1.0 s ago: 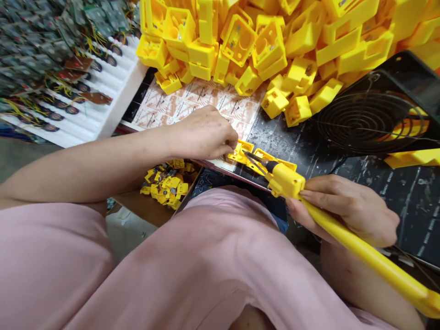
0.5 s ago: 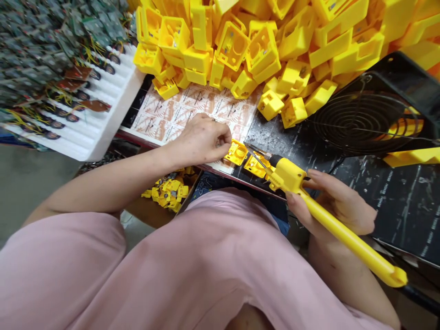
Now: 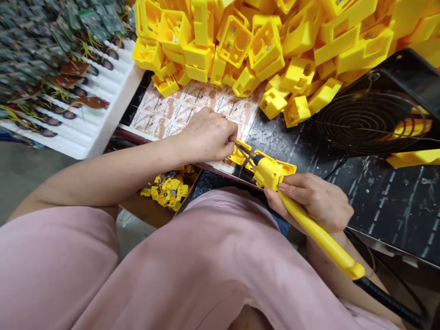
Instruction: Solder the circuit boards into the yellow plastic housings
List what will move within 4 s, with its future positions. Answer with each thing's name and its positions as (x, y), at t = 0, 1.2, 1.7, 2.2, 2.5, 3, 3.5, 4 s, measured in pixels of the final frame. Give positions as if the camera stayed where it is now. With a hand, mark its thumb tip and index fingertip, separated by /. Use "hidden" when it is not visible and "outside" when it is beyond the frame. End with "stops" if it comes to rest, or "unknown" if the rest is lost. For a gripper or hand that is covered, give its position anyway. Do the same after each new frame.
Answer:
yellow soldering gun: (283, 192) hidden hidden (350, 192) (320, 186) (333, 186) (370, 206) (335, 220)
small circuit board with wires: hidden hidden hidden hidden (263, 164) (281, 174) hidden hidden
left hand: (229, 142)/(227, 144) outside/(138, 7) (141, 22)/outside unknown

